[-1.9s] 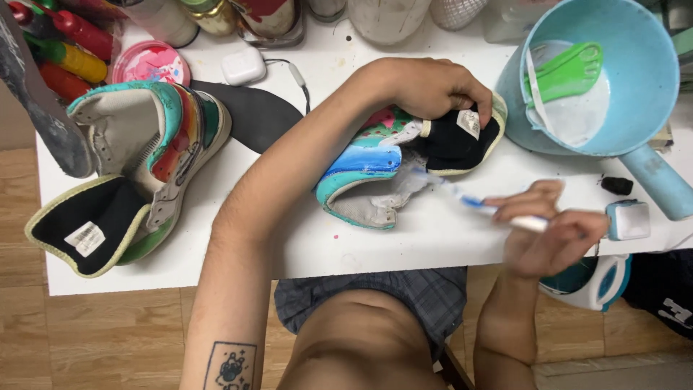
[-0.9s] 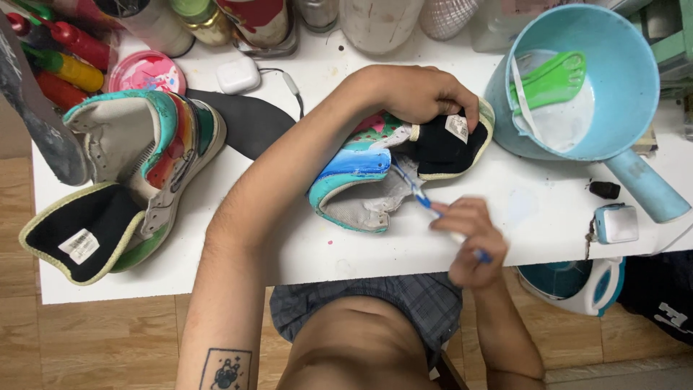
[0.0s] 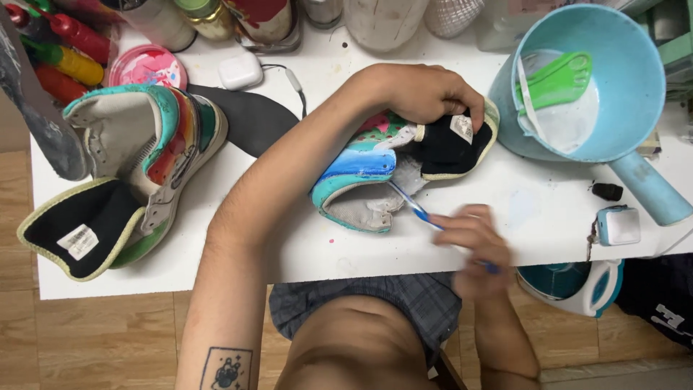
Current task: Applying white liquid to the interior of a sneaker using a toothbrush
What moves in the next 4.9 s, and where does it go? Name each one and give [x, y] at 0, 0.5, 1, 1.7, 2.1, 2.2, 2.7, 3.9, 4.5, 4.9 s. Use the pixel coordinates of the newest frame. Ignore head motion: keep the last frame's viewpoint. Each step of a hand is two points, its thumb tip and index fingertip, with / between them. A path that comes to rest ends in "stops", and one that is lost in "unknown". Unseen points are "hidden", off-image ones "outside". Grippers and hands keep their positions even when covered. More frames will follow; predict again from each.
blue and white toothbrush: [439, 227] [435, 218] [441, 221] [481, 226] [445, 216] [465, 220] [423, 229] [416, 229] [425, 224] [465, 213]
right hand: [470, 255]/[474, 264] [469, 255]/[452, 260] [490, 250]/[444, 239] [521, 253]/[519, 244] [506, 235]/[500, 224] [525, 238]/[518, 228] [489, 250]/[478, 246] [480, 260]/[457, 242] [471, 242]/[464, 239] [537, 254]/[481, 238]

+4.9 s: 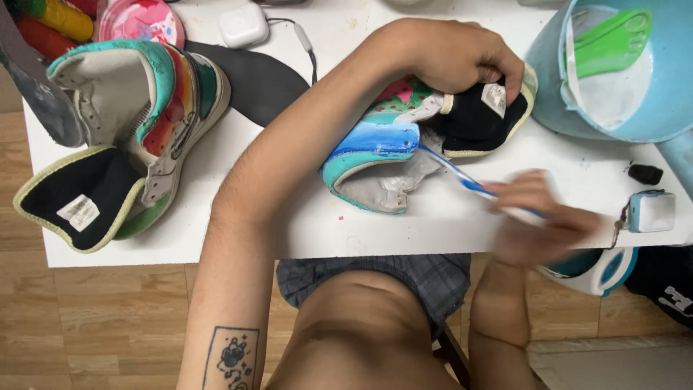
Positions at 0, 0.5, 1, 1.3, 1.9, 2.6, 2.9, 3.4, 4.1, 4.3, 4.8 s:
blue and white toothbrush: [493, 197] [496, 205] [461, 209] [460, 199] [487, 203] [454, 216] [593, 237] [668, 130] [685, 156] [690, 172] [595, 237]
painted sneaker with blue and teal collar: [410, 134] [407, 133] [407, 132] [406, 125] [407, 137] [413, 157] [408, 149] [410, 143] [411, 137] [405, 125] [411, 133]
left hand: [488, 77]/[508, 105] [491, 80]/[507, 103] [492, 76]/[507, 102] [488, 72]/[506, 98] [488, 82]/[508, 107] [485, 99]/[508, 124] [480, 88]/[507, 120] [483, 82]/[507, 115] [474, 73]/[502, 105] [480, 62]/[497, 89] [471, 63]/[495, 89]
right hand: [574, 248]/[507, 224] [538, 261]/[522, 236] [491, 243]/[490, 271] [459, 262]/[459, 248] [531, 251]/[495, 240] [510, 263]/[500, 253] outside/[686, 261] [687, 121]/outside outside outside [625, 263]/[619, 241]

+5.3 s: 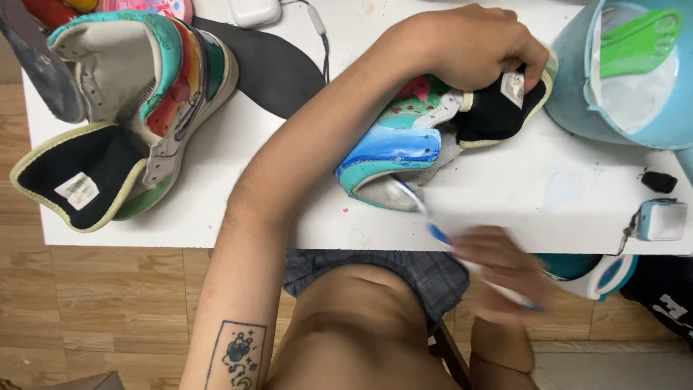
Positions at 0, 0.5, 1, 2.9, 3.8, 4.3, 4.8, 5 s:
blue and white toothbrush: [460, 253] [472, 261] [476, 275] [457, 247] [417, 213] [411, 223] [415, 208] [469, 215]
right hand: [474, 299]/[474, 262] [474, 306]/[475, 284] [508, 333]/[485, 296] [487, 263]/[454, 254] [450, 255]/[426, 235] [445, 257]/[434, 250] [471, 236]/[441, 237] [518, 235]/[487, 228]

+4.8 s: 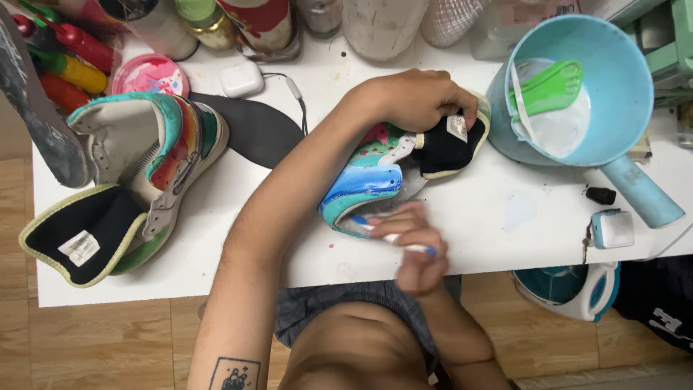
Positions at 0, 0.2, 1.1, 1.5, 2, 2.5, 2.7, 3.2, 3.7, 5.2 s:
blue and white toothbrush: [388, 234] [431, 234] [413, 236] [426, 237] [461, 244] [649, 177] [598, 148] [620, 178] [412, 265] [426, 264]
right hand: [436, 253]/[414, 258] [472, 245]/[448, 243] [446, 257]/[435, 266] [457, 261]/[440, 264] [466, 261]/[468, 273] outside/[645, 168] [601, 143]/[583, 139] [674, 198]/[637, 173] [483, 333]/[442, 295] [492, 279]/[468, 261]

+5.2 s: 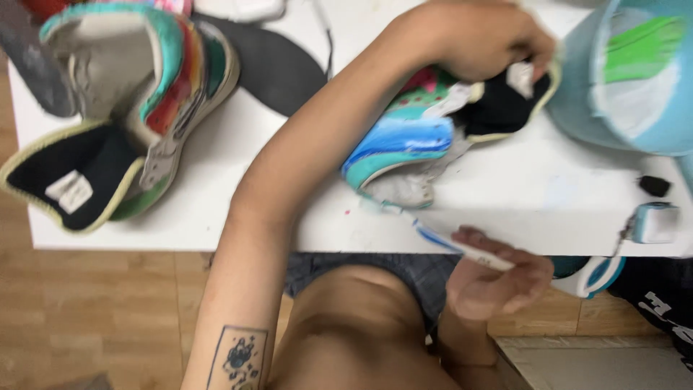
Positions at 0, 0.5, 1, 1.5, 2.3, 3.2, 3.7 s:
blue and white toothbrush: [455, 246] [435, 221] [425, 237] [434, 226] [445, 226] [443, 246] [412, 268]
right hand: [529, 273]/[503, 249] [462, 270]/[458, 241] [458, 292]/[448, 261] [471, 247]/[448, 242] [488, 254]/[454, 245] [511, 324]/[458, 284] [436, 358]/[419, 333]

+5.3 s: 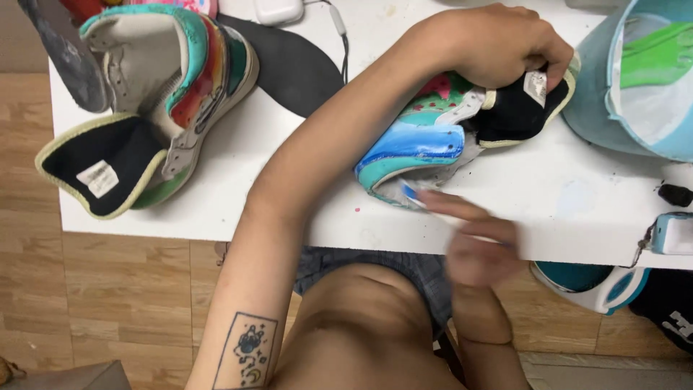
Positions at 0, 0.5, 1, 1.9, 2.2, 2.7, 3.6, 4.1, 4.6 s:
blue and white toothbrush: [442, 214] [444, 225] [401, 232] [482, 237] [454, 251] [433, 283] outside outside [439, 238]
left hand: [527, 63]/[542, 91] [524, 62]/[543, 91] [525, 62]/[543, 90] [519, 60]/[541, 91] [520, 60]/[544, 92] [514, 61]/[547, 96] [517, 59]/[547, 95] [508, 56]/[544, 96] [532, 61]/[544, 87]
right hand: [513, 253]/[470, 234] [506, 249]/[476, 243] [432, 279]/[432, 280] [527, 278]/[466, 254] [509, 319]/[463, 293] outside/[425, 351] outside outside [497, 334]/[460, 297]

